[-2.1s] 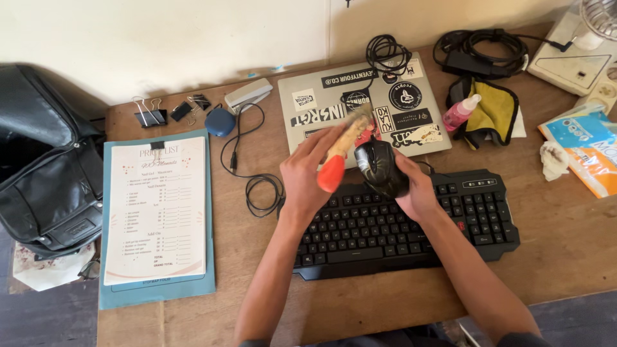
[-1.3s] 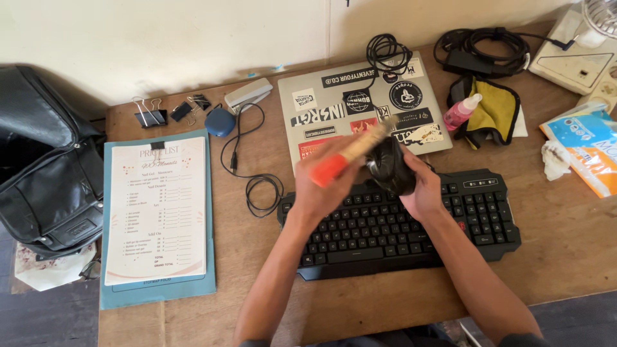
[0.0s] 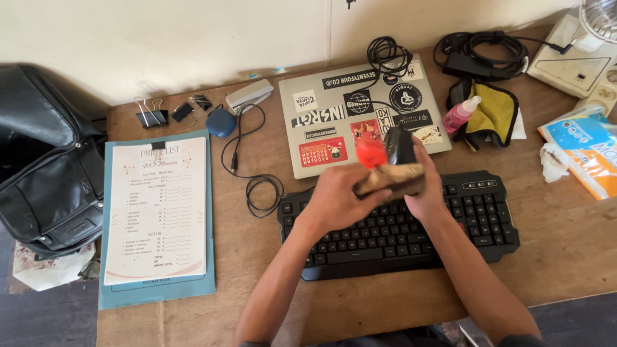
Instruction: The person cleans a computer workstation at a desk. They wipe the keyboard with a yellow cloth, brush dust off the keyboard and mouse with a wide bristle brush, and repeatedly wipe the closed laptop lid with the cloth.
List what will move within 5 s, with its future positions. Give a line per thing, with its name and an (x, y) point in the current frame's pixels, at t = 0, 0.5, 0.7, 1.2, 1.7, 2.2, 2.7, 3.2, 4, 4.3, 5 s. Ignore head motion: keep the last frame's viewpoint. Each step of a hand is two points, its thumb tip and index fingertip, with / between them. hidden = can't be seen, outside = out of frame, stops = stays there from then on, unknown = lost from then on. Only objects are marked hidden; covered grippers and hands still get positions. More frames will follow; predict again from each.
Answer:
wide paintbrush with red-tipped wooden handle: (389, 175) (395, 168) (394, 182) (374, 155) (378, 167) (392, 172) (349, 142) (393, 181) (407, 193) (377, 165) (391, 175)
black wired mouse: (402, 157) (403, 159) (401, 153) (392, 168) (394, 155) (401, 155) (391, 169) (405, 155) (406, 155) (396, 166) (407, 157)
left hand: (385, 195)/(365, 188) (382, 185)/(386, 159) (390, 204)/(379, 190) (368, 171)/(367, 140) (379, 188)/(364, 178) (384, 191)/(380, 168) (358, 154)/(351, 141) (391, 204)/(366, 194) (403, 209)/(405, 188) (368, 173)/(377, 144) (384, 186)/(390, 164)
right hand: (420, 146)/(404, 133) (414, 150)/(404, 127) (414, 148)/(407, 126) (404, 154)/(394, 133) (420, 153)/(398, 129) (415, 150)/(406, 125) (404, 157)/(392, 135) (424, 146)/(396, 139) (428, 144)/(400, 134) (421, 148)/(399, 139) (425, 141)/(391, 131)

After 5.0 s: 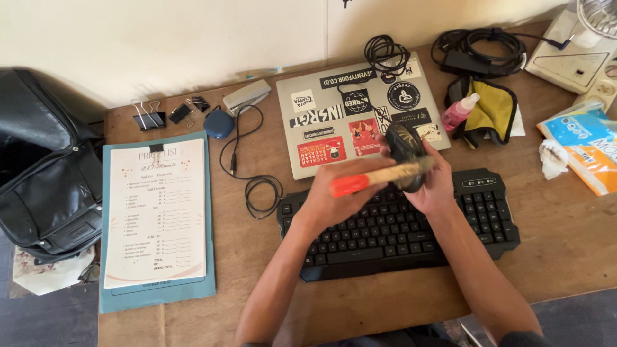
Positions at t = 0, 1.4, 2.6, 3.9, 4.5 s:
wide paintbrush with red-tipped wooden handle: (390, 173) (403, 183) (359, 152) (396, 181) (371, 161)
black wired mouse: (406, 156) (409, 157) (395, 172) (411, 156) (400, 167)
left hand: (383, 185)/(389, 163) (390, 194)/(398, 176) (358, 158)/(360, 135) (396, 201)/(399, 179) (373, 165)/(372, 143)
right hand: (424, 139)/(390, 130) (424, 139)/(393, 138) (408, 150)/(388, 152) (436, 142)/(389, 136) (419, 147)/(386, 152)

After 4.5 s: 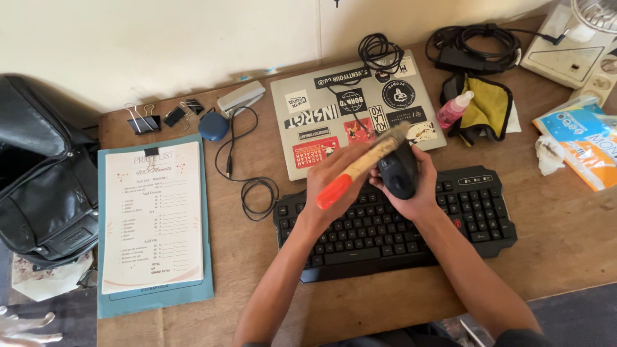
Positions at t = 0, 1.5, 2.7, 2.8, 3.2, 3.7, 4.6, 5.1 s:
wide paintbrush with red-tipped wooden handle: (367, 160) (370, 161) (374, 160) (351, 150) (398, 178) (344, 144) (325, 133) (316, 132)
black wired mouse: (397, 166) (398, 160) (395, 163) (391, 163) (397, 152) (389, 161) (388, 167) (393, 164)
left hand: (369, 165)/(368, 143) (370, 167)/(368, 141) (375, 178)/(369, 160) (362, 161)/(351, 139) (394, 197)/(391, 172) (343, 152)/(337, 129) (334, 146)/(323, 148) (326, 141)/(313, 132)
right hand: (416, 146)/(383, 151) (418, 144)/(390, 137) (414, 142)/(388, 136) (413, 147)/(386, 140) (422, 141)/(384, 139) (410, 146)/(375, 144) (406, 148)/(374, 150) (413, 145)/(380, 145)

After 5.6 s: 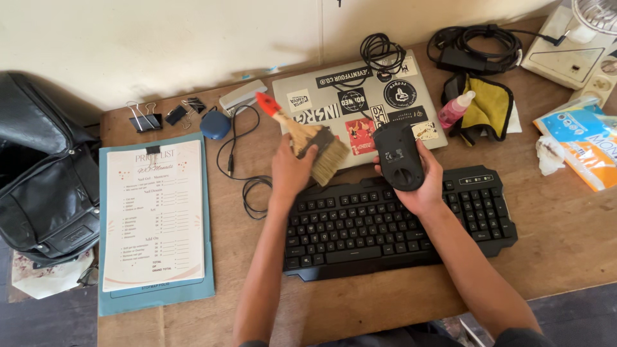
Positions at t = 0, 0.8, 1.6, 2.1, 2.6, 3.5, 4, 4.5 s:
wide paintbrush with red-tipped wooden handle: (308, 140) (322, 138) stops
black wired mouse: (398, 157) (401, 154) (409, 152) (409, 154) (409, 154) (402, 147) (400, 148) (560, 137)
left hand: (315, 146)/(293, 133) (324, 145)/(300, 126) (379, 61)/(351, 58) (388, 50)/(374, 43) (384, 38)/(380, 39) (411, 178)/(414, 145) (428, 231)/(406, 157) (483, 217)/(492, 155)
right hand: (422, 139)/(390, 137) (425, 137)/(394, 131) (435, 136)/(405, 127) (435, 137)/(404, 129) (436, 138)/(405, 129) (456, 135)/(400, 141) (412, 161)/(401, 141) (560, 165)/(576, 120)

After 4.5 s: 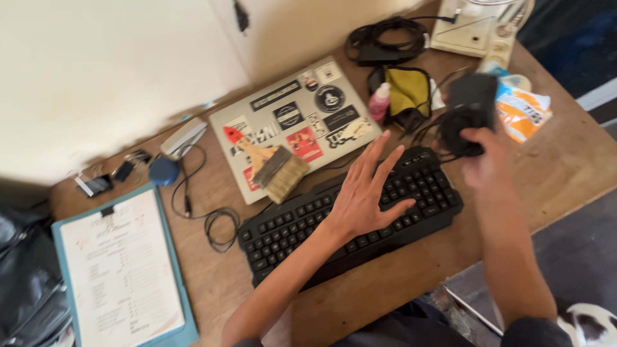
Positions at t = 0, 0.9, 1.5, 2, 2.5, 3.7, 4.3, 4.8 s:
wide paintbrush with red-tipped wooden handle: (265, 161) (265, 161) (265, 161) (272, 159) (272, 176) (214, 222) (184, 234) (100, 271)
black wired mouse: (469, 111) (436, 126) (430, 128) (434, 143) stops
black keyboard: (350, 220) (350, 220) (350, 220) (350, 220) (350, 220) (350, 220) (353, 232) (280, 235)
left hand: (411, 203)/(399, 146) (407, 182)/(405, 145) (311, 153)/(286, 136) (269, 142)/(243, 149) (266, 155)/(257, 154) (212, 201)/(213, 202) (188, 212)/(194, 203) (101, 247)/(110, 229)
right hand: (467, 138)/(471, 95) (427, 137)/(441, 99) (415, 132)/(433, 103) (338, 160)/(342, 136) (336, 156)/(337, 137) (308, 201)/(325, 192) (304, 213)/(327, 201) (256, 193)/(279, 194)

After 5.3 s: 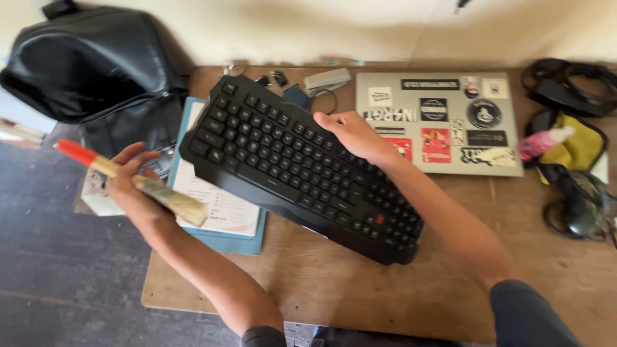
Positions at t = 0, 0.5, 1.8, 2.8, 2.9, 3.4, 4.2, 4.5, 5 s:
wide paintbrush with red-tipped wooden handle: (140, 183) (224, 161) (237, 156) (254, 147) stops
black keyboard: (301, 172) (261, 182) (264, 168) stops
silver laptop covered in stickers: (436, 122) (436, 122) (436, 122) (442, 123) (445, 126) (454, 141) (466, 141) stops
yellow and dark gray cloth: (577, 145) (577, 145) (577, 145) (577, 145) (577, 145) (577, 145) (577, 145) (569, 132) outside
left hand: (137, 161)/(143, 148) (219, 141)/(216, 141) (259, 131)/(223, 127) (393, 147)/(373, 122) (395, 150)/(375, 125) (402, 167)/(383, 141) (447, 176)/(426, 139) (456, 174)/(438, 139) (482, 159)/(468, 130)
right hand: (319, 118)/(323, 139) (247, 126)/(265, 134) (483, 139)/(493, 127) (512, 156)/(526, 135) (515, 158)/(529, 136) (519, 180)/(531, 158) (560, 141)/(590, 125) (557, 148)/(570, 139) outside

